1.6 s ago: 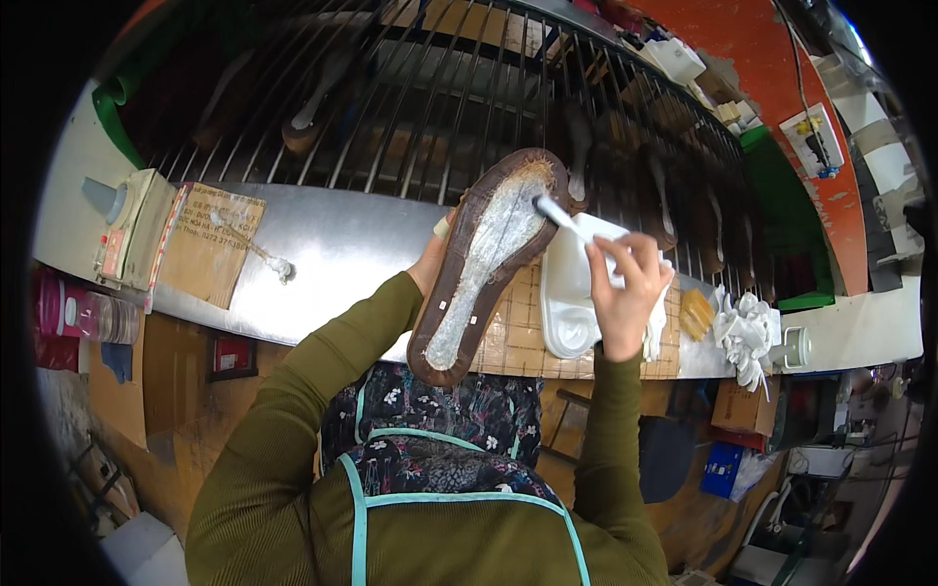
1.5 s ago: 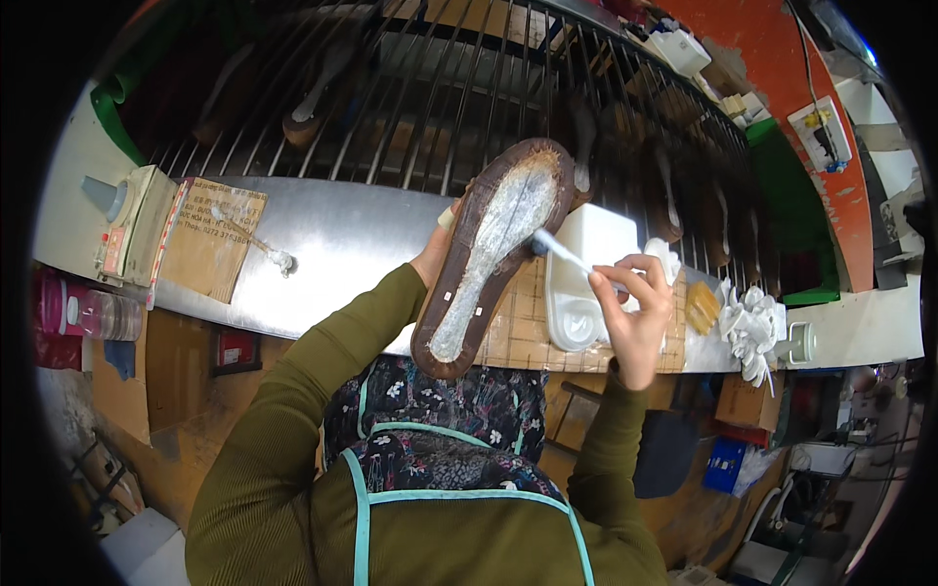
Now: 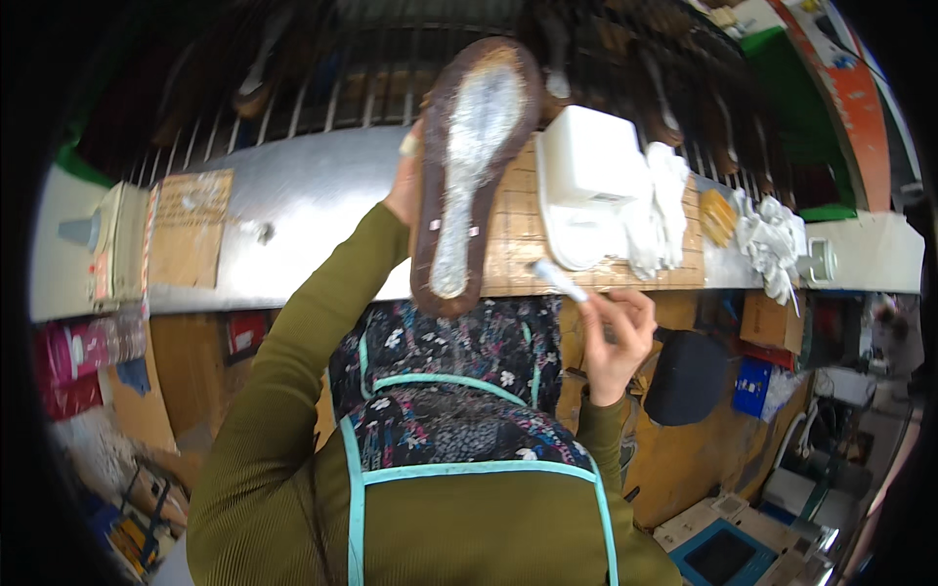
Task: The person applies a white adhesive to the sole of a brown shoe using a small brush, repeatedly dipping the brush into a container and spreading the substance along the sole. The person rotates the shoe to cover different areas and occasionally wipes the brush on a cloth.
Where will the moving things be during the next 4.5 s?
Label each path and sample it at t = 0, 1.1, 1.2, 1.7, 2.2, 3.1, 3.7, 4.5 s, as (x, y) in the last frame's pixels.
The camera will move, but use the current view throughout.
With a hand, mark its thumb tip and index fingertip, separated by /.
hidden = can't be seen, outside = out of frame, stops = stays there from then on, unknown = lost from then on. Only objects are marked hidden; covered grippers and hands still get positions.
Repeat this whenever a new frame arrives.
brown shoe on a last: (469, 173) hidden hidden (460, 165) (473, 170) (483, 170) stops
small white glue brush: (566, 286) (636, 279) stops
white sole-shaped filler pad: hidden (669, 202) (677, 203) (538, 347) (486, 166) (492, 147) stops
right hand: (578, 305)/(592, 293) (665, 169)/(673, 163) (684, 179)/(689, 172) (555, 339)/(554, 327) (508, 92)/(510, 82) (515, 45)/(555, 15) (482, 227)/(492, 227) (524, 327)/(521, 256)

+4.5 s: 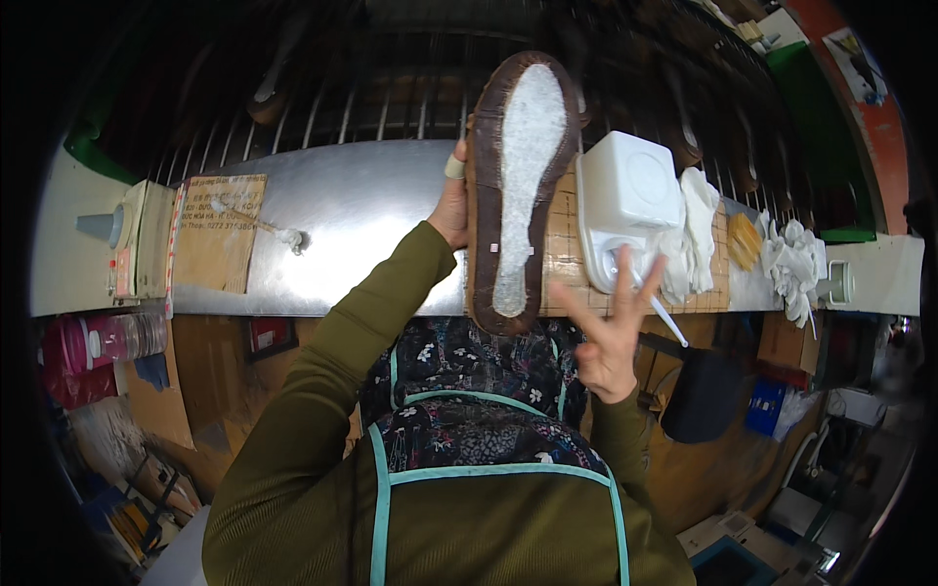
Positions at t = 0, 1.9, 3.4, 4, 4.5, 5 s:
brown shoe on a last: (520, 190) (493, 222) (364, 75) (382, 42) stops
small white glue brush: (663, 314) (548, 335) (658, 308) stops
white sole-shaped filler pad: (523, 168) (504, 194) (363, 52) (379, 26) stops
brown shoe on a last: (582, 74) (582, 74) (582, 74) (552, 61) (539, 85) (467, 243)
left hand: (454, 134)/(520, 146) (419, 164)/(501, 162) (338, 93)/(371, 83) (384, 95)/(416, 95) (446, 138)/(487, 141) (436, 317)/(478, 250)
right hand: (561, 352)/(561, 282) (576, 342)/(589, 327) (596, 307)/(599, 289) (520, 123)/(550, 90) (533, 79)/(586, 31) (619, 295)/(656, 223)

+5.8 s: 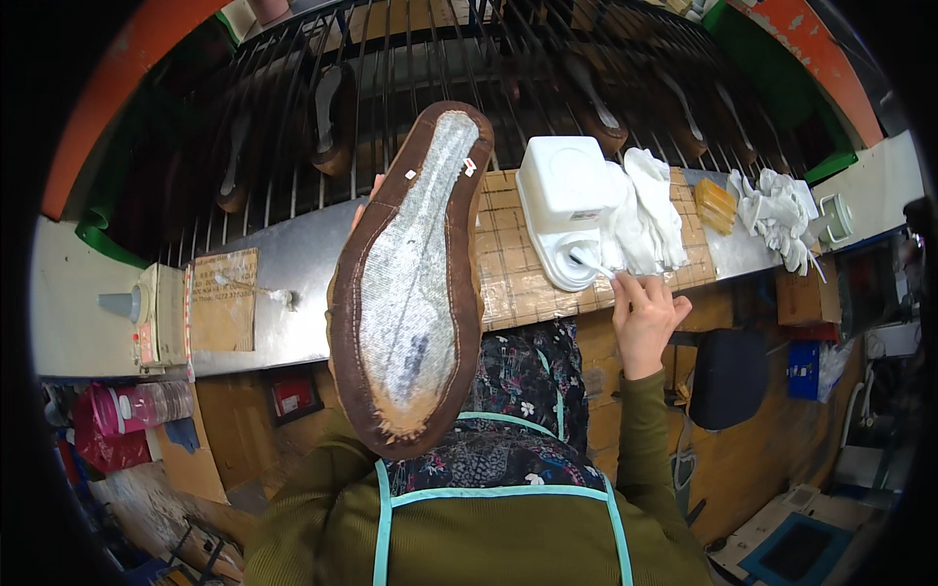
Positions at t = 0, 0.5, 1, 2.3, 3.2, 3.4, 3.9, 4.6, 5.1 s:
small white glue brush: (601, 271) (607, 289) (549, 297) (534, 218) (544, 283) (532, 261) (551, 333) (529, 238) (566, 274)
brown shoe on a last: (413, 278) (443, 252) (464, 233) (452, 242) (466, 237) (473, 241) (461, 234) (461, 237) (477, 212)
left hand: (374, 244)/(394, 191) (415, 250)/(376, 208) (424, 232)/(414, 178) (452, 238)/(438, 231) (471, 213)/(438, 182) (472, 215)/(434, 183) (471, 217)/(429, 177) (462, 219)/(437, 183) (473, 201)/(445, 139)
right hand: (618, 281)/(622, 279) (616, 293)/(610, 303) (560, 317)/(574, 297) (559, 229)/(563, 209) (564, 280)/(570, 261) (565, 267)/(564, 252) (568, 349)/(567, 333) (559, 256)/(560, 243) (581, 284)/(584, 268)

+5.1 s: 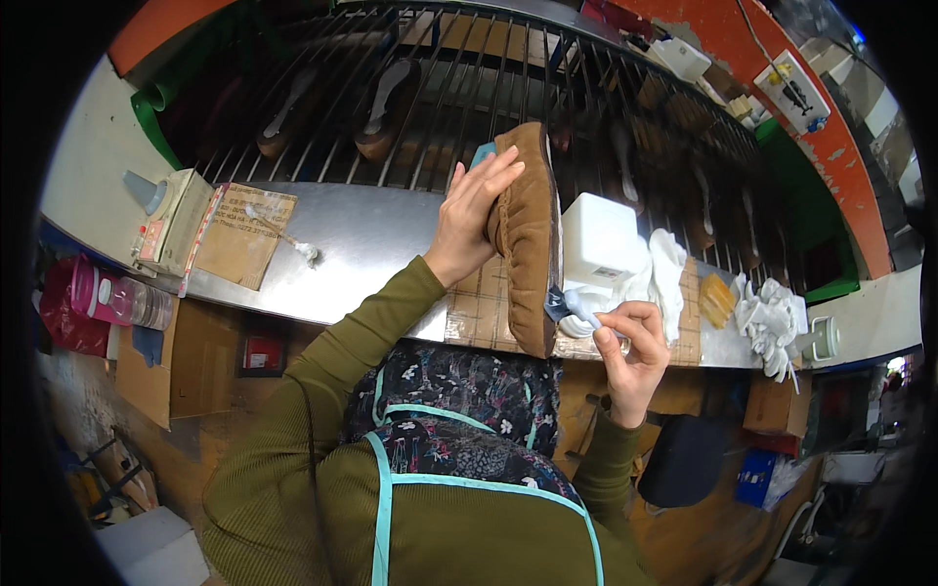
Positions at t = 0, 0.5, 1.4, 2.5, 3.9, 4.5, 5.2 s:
small white glue brush: (585, 314) (615, 293) (591, 244) (608, 332) (607, 195) (590, 255) (592, 250)
brown shoe on a last: (528, 237) (554, 242) (535, 275) (447, 256) hidden (525, 274) (518, 271)
left hand: (518, 228)/(521, 166) (545, 236)/(547, 163) (492, 375)/(552, 288) (398, 203)/(488, 215) unknown
right hand: (594, 326)/(600, 314) (617, 299)/(628, 278) (594, 241)/(606, 201) (626, 341)/(628, 344) (616, 225)/(627, 214) (600, 270)/(613, 255) (606, 277)/(613, 264)

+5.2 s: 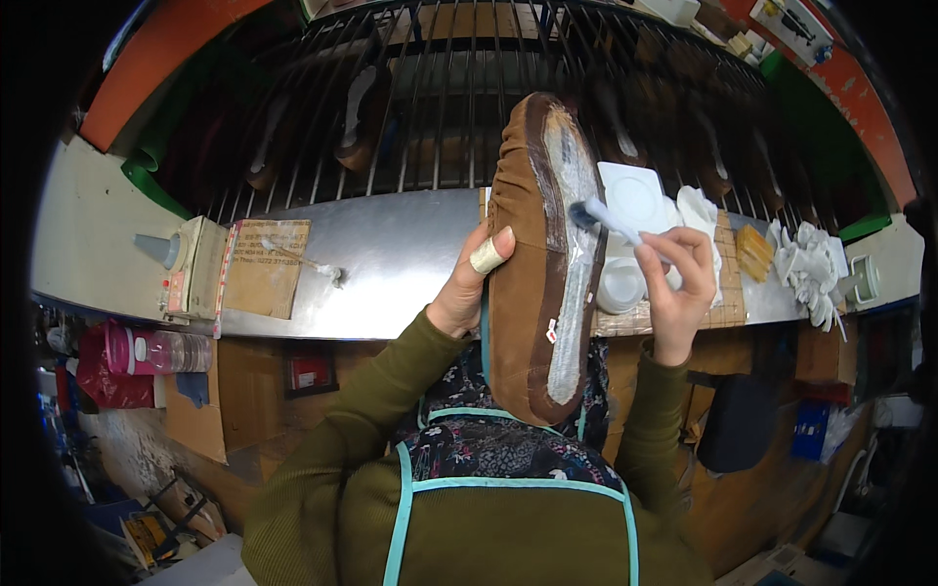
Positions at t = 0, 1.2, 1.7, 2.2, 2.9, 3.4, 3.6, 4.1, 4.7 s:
small white glue brush: (617, 226) (567, 262) (572, 295) (590, 348) (581, 311) (590, 301) (564, 297) (481, 335) (525, 344)
brown shoe on a last: (542, 261) (491, 254) (494, 248) (500, 252) (499, 258) (500, 269) (487, 299) (425, 407) (471, 411)
left hand: (504, 228)/(539, 210) (484, 246)/(484, 204) (485, 224)/(490, 193) (483, 190)/(495, 192) (486, 190)/(502, 194) (500, 183)/(533, 203) (500, 214)/(536, 231) (505, 431)/(524, 400) (516, 376)/(555, 400)
right hand: (635, 251)/(641, 237) (587, 288)/(596, 273) (588, 310)/(593, 296) (602, 352)/(606, 336) (600, 324)/(605, 307) (605, 307)/(609, 284) (579, 295)/(578, 268) (488, 317)/(468, 290) (540, 319)/(526, 299)

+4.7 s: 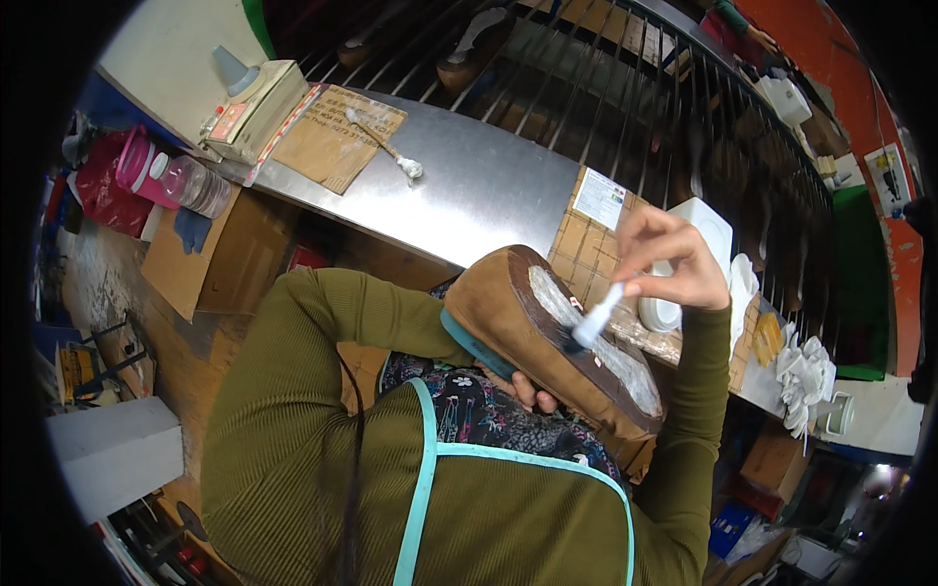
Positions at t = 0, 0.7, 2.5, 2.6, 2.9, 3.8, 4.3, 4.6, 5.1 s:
small white glue brush: (601, 312) (637, 219) (680, 165) (679, 161) (725, 141) (793, 294) (696, 337) (677, 325) (672, 333)
brown shoe on a last: (554, 349) (591, 203) (601, 78) (601, 78) (601, 78) (601, 78) (601, 78) hidden hidden
brown shoe on a last: (705, 162) (705, 162) (674, 185) (675, 183) (692, 180) (652, 271) (510, 278) (512, 193) (518, 193)
left hand: (588, 336)/(595, 377) (562, 143)/(608, 168) (575, 265)/(603, 296) (573, 258)/(602, 288) (485, 231)/(580, 248) (484, 194)/(556, 150) (517, 267)/(571, 226) (532, 251)/(580, 189) (540, 170)/(529, 94)
right hand: (624, 295)/(619, 272) (656, 248)/(669, 239) (658, 190)/(676, 184) (654, 190)/(675, 178) (698, 155)/(705, 152) (727, 394)/(748, 335) (698, 353)/(697, 349) (684, 341)/(688, 341) (685, 341)/(678, 344)

